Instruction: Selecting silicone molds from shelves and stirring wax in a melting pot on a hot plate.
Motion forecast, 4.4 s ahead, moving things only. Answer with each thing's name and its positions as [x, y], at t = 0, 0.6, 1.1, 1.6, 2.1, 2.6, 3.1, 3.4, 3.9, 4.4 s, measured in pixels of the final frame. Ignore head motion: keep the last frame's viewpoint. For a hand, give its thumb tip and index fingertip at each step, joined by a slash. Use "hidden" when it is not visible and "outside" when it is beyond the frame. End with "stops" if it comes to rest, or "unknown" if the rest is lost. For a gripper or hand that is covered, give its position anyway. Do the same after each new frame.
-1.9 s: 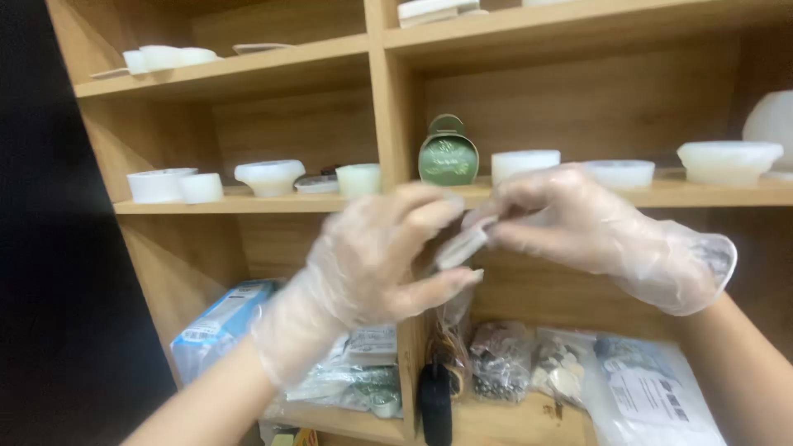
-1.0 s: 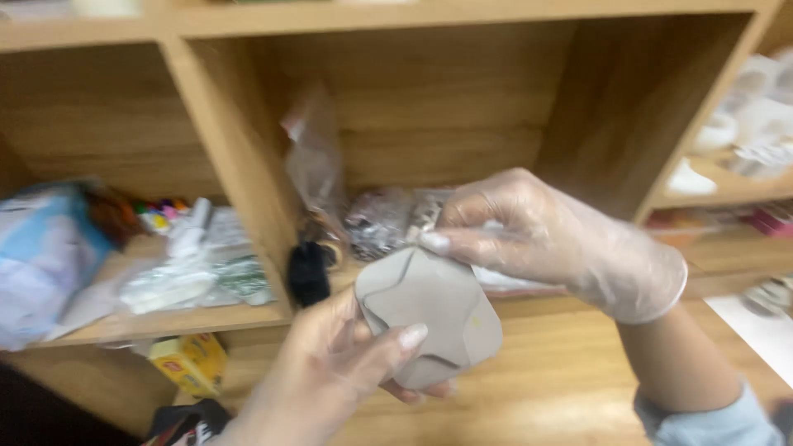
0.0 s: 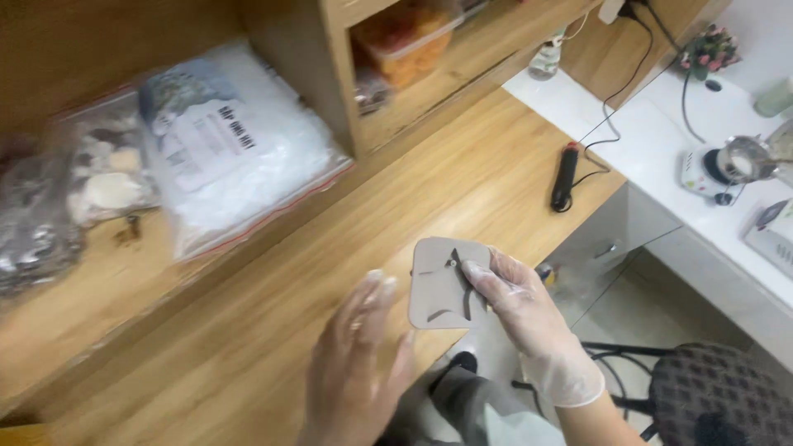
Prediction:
gray star silicone mold: [449, 284] [701, 187] [703, 190] outside outside outside outside outside outside hidden
left hand: [411, 337]/[386, 287] [600, 226]/[599, 193] [651, 207]/[661, 161] [784, 252]/outside outside outside outside outside outside [791, 119]/[779, 125]
right hand: [470, 270]/[452, 261] [721, 193]/[690, 190] [712, 214]/[711, 204] outside outside outside outside outside outside [754, 169]/[744, 162]

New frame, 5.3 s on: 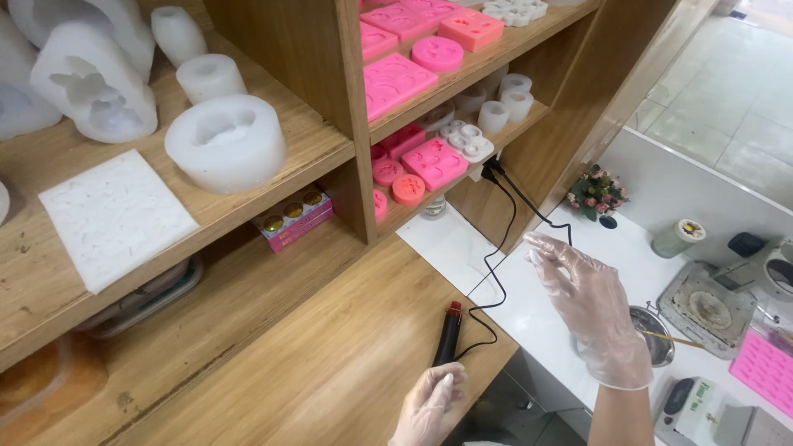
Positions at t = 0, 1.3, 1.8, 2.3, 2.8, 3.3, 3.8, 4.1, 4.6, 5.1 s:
round orange silicone mold: [408, 188] [408, 188] [408, 188] [408, 188] [408, 188] [423, 203] [450, 208] [489, 193] [621, 179] [756, 208]
left hand: [446, 378]/[459, 371] [430, 337]/[438, 333] [447, 310]/[453, 303] [427, 313]/[434, 308] [404, 323]/[412, 316] [416, 340]/[425, 332] [414, 345]/[422, 338] [440, 332]/[447, 326] [511, 318]/[520, 318] [601, 306]/[607, 312]
right hand: [533, 264]/[535, 240] [485, 202]/[496, 174] [493, 186]/[508, 147] [444, 214]/[454, 170] [415, 215]/[417, 188] [413, 224]/[428, 205] [430, 221]/[456, 188] [468, 208]/[488, 173] [605, 198]/[624, 166] [721, 232]/[765, 200]

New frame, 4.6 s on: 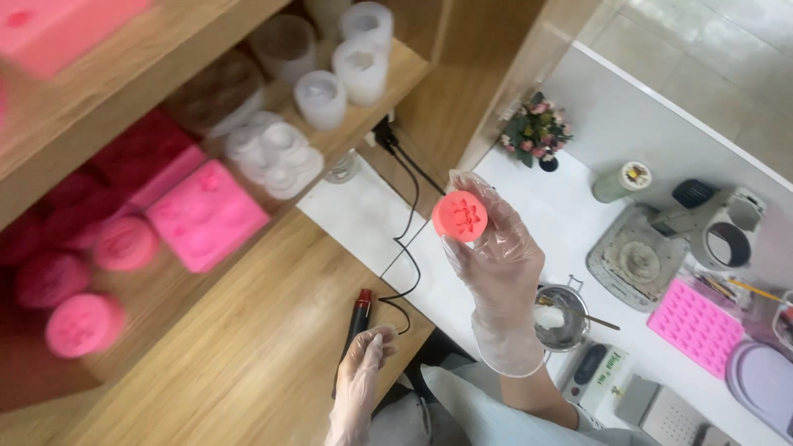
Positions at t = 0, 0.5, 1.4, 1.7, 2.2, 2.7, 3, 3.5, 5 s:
round orange silicone mold: [460, 216] [599, 263] outside [750, 444] [693, 425] [719, 432] stops
round pink sunflower mold: [124, 243] [124, 243] [124, 243] [124, 243] [124, 243] [124, 243] [124, 243] [124, 243] outside
left hand: [377, 339]/[392, 332] [466, 336]/[477, 334] [563, 388]/[568, 393] [648, 409]/[652, 412] [703, 414]/[704, 417] [649, 396]/[652, 394] [561, 370]/[562, 367] [353, 424]/[366, 409] [498, 440]/[531, 425]
right hand: [442, 239]/[475, 186] [587, 288]/[652, 244] outside outside [732, 442]/[756, 427] [748, 435]/[780, 404] [673, 371]/[689, 344] [310, 372]/[297, 346] outside

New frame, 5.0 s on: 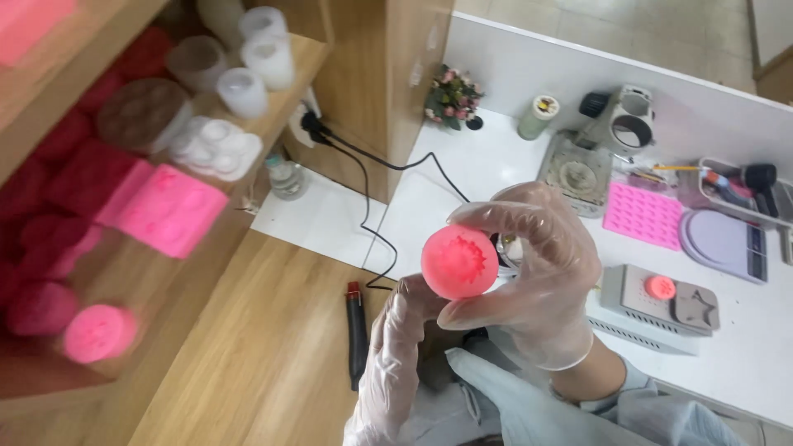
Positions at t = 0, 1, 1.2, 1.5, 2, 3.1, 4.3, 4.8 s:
gray star silicone mold: [696, 306] [696, 306] [696, 306] [696, 306] [696, 306] [732, 296] [743, 283] [745, 289]
round orange silicone mold: [659, 287] [659, 287] [659, 287] [673, 281] [683, 272] [706, 266] [690, 274] [694, 285]
round pink sunflower mold: [460, 261] [716, 308] [716, 300] [707, 299] [710, 288] [711, 289] [688, 296] [690, 307]
left hand: [412, 289]/[445, 281] [724, 274]/[708, 284] [697, 280]/[692, 252] [696, 282]/[712, 261] [692, 283]/[707, 242] [690, 296]/[703, 244] [684, 277]/[706, 256] [676, 267]/[689, 245]
right hand: [426, 303]/[475, 214] [710, 316]/[731, 303] [710, 307]/[726, 292] [707, 310]/[726, 293] [719, 299]/[744, 280] [787, 288]/outside [697, 297]/[721, 283] [756, 295]/[765, 307]

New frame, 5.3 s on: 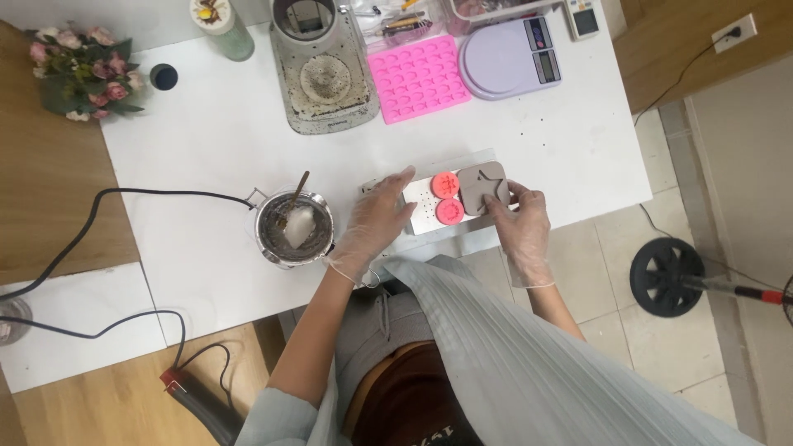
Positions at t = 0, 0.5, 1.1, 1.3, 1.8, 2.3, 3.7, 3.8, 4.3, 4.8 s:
gray star silicone mold: [483, 187] hidden hidden hidden hidden [510, 186] stops
round orange silicone mold: [445, 185] [445, 185] [445, 185] [445, 185] [445, 185] [445, 185] [445, 185] [445, 185] [445, 185] [508, 172]
round pink patterned mold: hidden hidden outside outside outside outside [454, 201] [454, 199] [449, 200] [448, 193]
left hand: [412, 205]/[410, 171] [299, 318]/[284, 288] outside outside outside outside [451, 208]/[440, 196] [450, 208]/[441, 196] [447, 211]/[437, 198] [441, 200]/[430, 190]
right hand: [487, 198]/[506, 188] [421, 155]/[417, 147] outside outside outside outside [492, 277]/[504, 249] [489, 277]/[500, 250] [478, 220]/[509, 180] [495, 177]/[522, 158]

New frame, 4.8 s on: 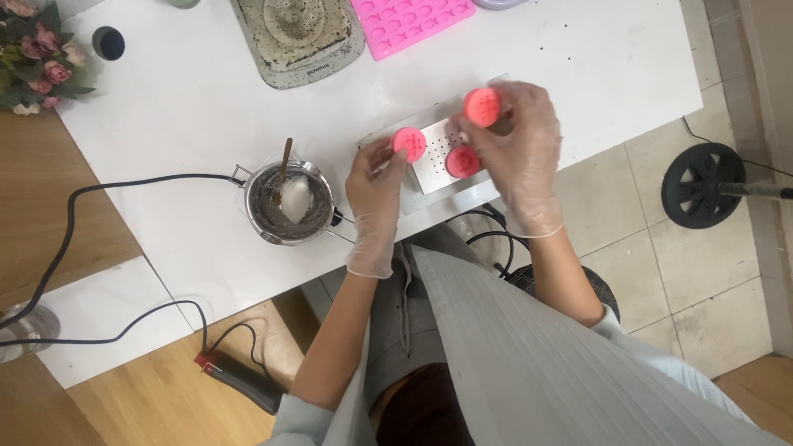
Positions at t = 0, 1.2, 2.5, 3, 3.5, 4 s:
round orange silicone mold: [482, 107] [523, 129] outside outside outside outside
round pink patterned mold: [409, 144] [467, 142] stops
left hand: [401, 153]/[389, 141] [424, 142]/[421, 127] outside outside outside outside
right hand: [457, 120]/[490, 91] [504, 148]/[546, 105] outside outside outside outside

